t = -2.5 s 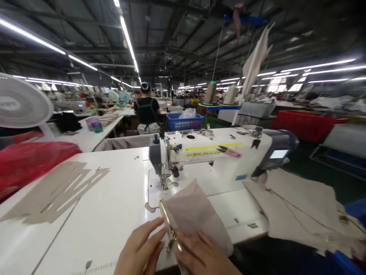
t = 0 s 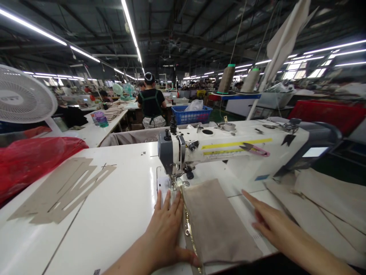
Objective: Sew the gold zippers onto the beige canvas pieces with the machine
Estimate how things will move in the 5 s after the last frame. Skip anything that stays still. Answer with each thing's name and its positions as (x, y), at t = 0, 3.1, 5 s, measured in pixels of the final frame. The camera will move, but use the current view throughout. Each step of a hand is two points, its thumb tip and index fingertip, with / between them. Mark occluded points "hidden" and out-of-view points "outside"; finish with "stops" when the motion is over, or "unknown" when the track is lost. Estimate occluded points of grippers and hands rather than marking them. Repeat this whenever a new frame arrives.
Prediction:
beige canvas piece with gold zipper: (217, 223) (209, 220) (211, 208)
beige slotted zipper facing strip: (85, 192) (129, 267) (188, 207)
left hand: (201, 264)/(186, 195) outside/(124, 244) (182, 210)/(186, 198)
right hand: (253, 219)/(240, 192) (188, 218)/(181, 199) (183, 213)/(179, 193)

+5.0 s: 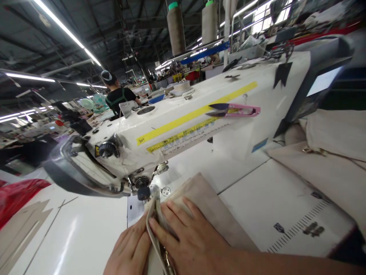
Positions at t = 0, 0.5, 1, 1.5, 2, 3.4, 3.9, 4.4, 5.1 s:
beige canvas piece with gold zipper: (200, 225) (194, 225) (184, 210) (186, 208) (186, 214) (182, 222) (181, 209) (185, 200) (180, 198)
beige slotted zipper facing strip: (160, 244) (160, 249) (156, 232) (158, 232) (157, 238) (146, 233) (148, 220) (150, 207) (152, 215)
left hand: (153, 253)/(161, 224) (146, 244)/(156, 226) (144, 224)/(152, 212) (145, 223)/(153, 211) (146, 221)/(153, 209) (144, 235)/(152, 227) (144, 227)/(152, 220) (149, 218)/(154, 214) (163, 239)/(164, 234)
right hand: (157, 256)/(150, 220) (174, 247)/(153, 226) (171, 224)/(146, 211) (168, 226)/(145, 210) (167, 231)/(142, 209) outside unknown

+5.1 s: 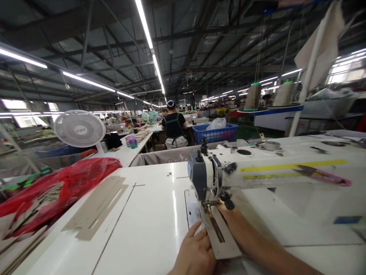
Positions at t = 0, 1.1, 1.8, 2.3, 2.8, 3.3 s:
beige canvas piece with gold zipper: (246, 222) (250, 233) (250, 221) (245, 210) (245, 212) (241, 206)
beige slotted zipper facing strip: (214, 223) (212, 225) (213, 221) (211, 211) (211, 213) (209, 208)
left hand: (223, 250)/(225, 247) (199, 249)/(203, 240) (216, 236)/(220, 234) (212, 225)/(216, 223) (211, 226)/(216, 228) (207, 217)/(211, 217)
right hand: (216, 208)/(209, 217) (232, 265)/(218, 250) (223, 246)/(222, 249) (224, 231)/(222, 238) (225, 231)/(212, 225) (220, 212)/(208, 212)

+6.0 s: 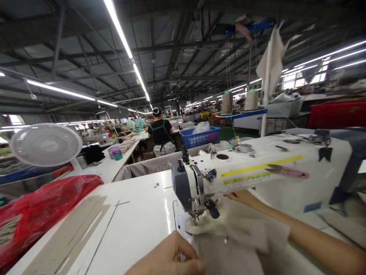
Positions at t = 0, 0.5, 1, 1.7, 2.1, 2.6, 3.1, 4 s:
beige canvas piece with gold zipper: (232, 237) (239, 251) (248, 265) (234, 259) (237, 257) (238, 273) (232, 263) (210, 273)
beige slotted zipper facing strip: (226, 227) (225, 224) (225, 221) (226, 216) (230, 215) (228, 213) (227, 210) (226, 268)

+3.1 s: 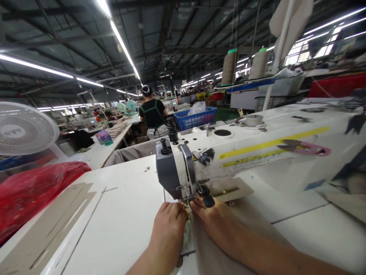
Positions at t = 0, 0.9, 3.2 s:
beige canvas piece with gold zipper: (223, 248) (198, 269) (240, 271)
beige slotted zipper facing strip: (220, 193) (217, 262) (201, 270)
left hand: (186, 211)/(189, 216) (200, 260)/(207, 248) outside

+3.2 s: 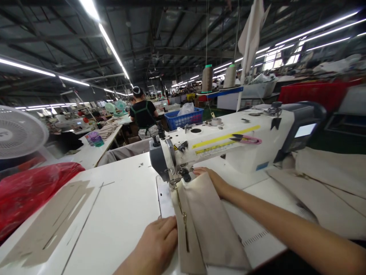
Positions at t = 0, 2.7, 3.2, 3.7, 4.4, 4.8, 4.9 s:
beige canvas piece with gold zipper: (209, 222) hidden hidden (207, 207) (205, 213) stops
beige slotted zipper facing strip: (184, 225) hidden hidden (187, 212) (188, 223) stops

